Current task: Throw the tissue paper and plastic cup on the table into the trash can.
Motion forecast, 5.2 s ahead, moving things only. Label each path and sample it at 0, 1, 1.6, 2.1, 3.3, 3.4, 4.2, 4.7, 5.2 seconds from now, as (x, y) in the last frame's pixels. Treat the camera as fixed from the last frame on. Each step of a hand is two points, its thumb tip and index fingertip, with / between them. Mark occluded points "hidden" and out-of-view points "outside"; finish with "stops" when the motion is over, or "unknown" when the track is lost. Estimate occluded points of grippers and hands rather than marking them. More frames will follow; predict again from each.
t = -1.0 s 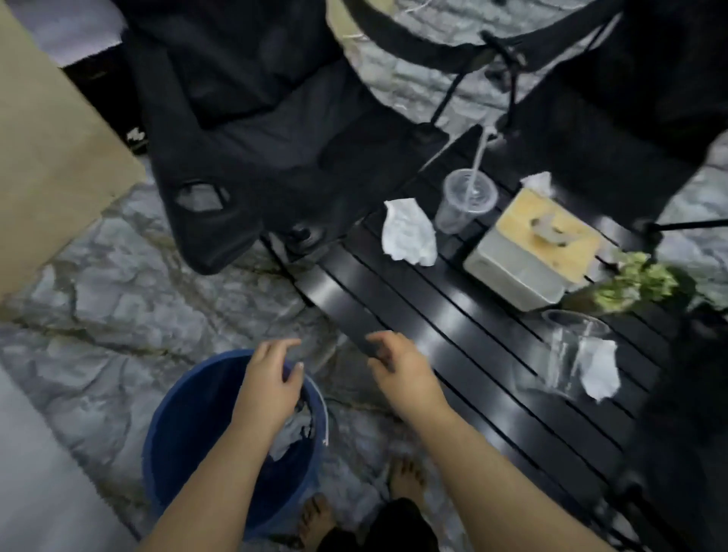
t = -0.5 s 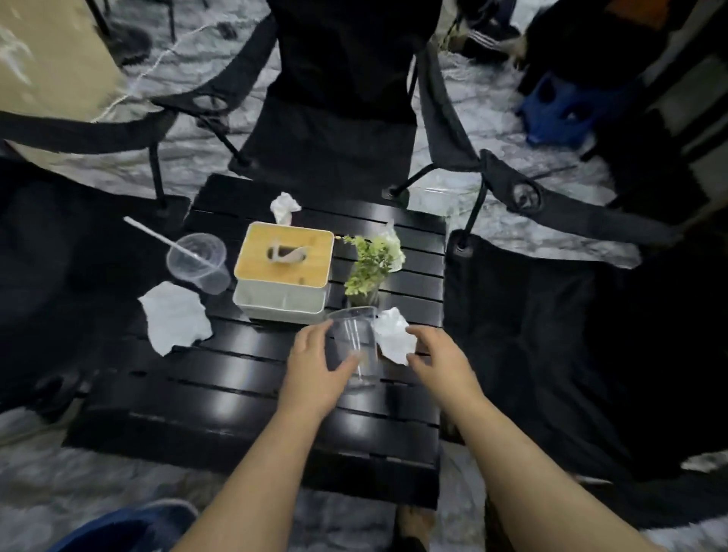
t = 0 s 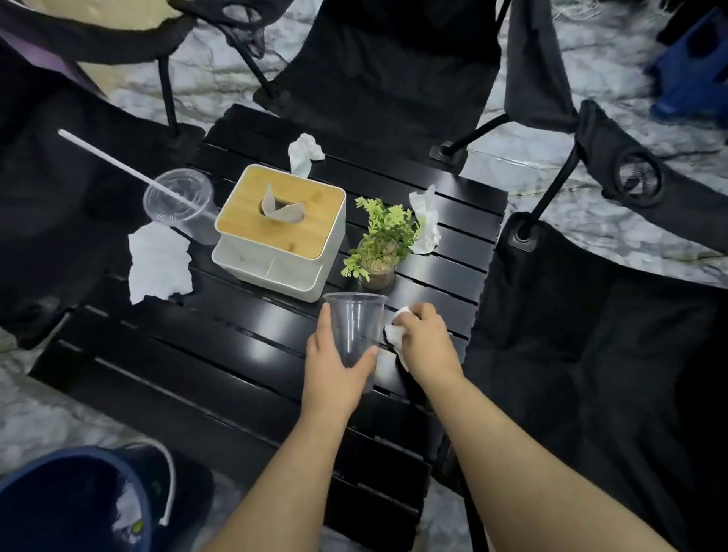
clear plastic cup without lid: (355, 330) outside hidden hidden hidden hidden hidden hidden hidden
lidded plastic cup with straw: (183, 205) (183, 205) (183, 205) (183, 205) (44, 323) outside outside hidden hidden
crumpled white tissue: (397, 332) (53, 545) hidden hidden hidden hidden hidden hidden hidden
large flat white tissue: (158, 263) (158, 263) (158, 263) (158, 263) (23, 422) outside outside hidden hidden
left hand: (375, 347)/(324, 300) outside outside (77, 247)/(66, 220) outside/(2, 435) outside outside (32, 306)/(10, 251) (281, 122)/(291, 94)
right hand: (408, 333)/(395, 319) (83, 528)/(70, 529) (53, 452)/(46, 434) (146, 205)/(143, 153) (5, 389)/outside outside outside (129, 301)/(140, 250) (417, 167)/(406, 139)

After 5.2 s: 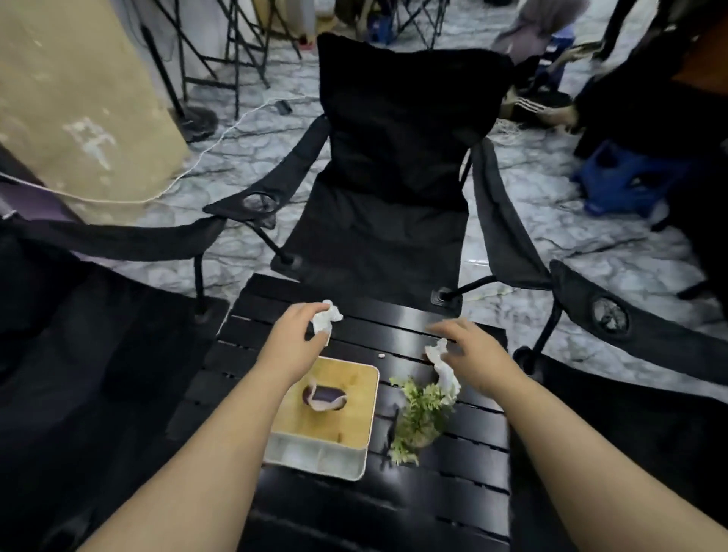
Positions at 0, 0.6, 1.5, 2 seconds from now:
small crumpled white tissue: (326, 319) (337, 322) outside outside
long crumpled white tissue: (442, 368) (440, 368) outside outside
left hand: (325, 330)/(330, 303) (327, 316)/(342, 316) outside outside
right hand: (443, 351)/(428, 325) (449, 375)/(442, 368) outside outside

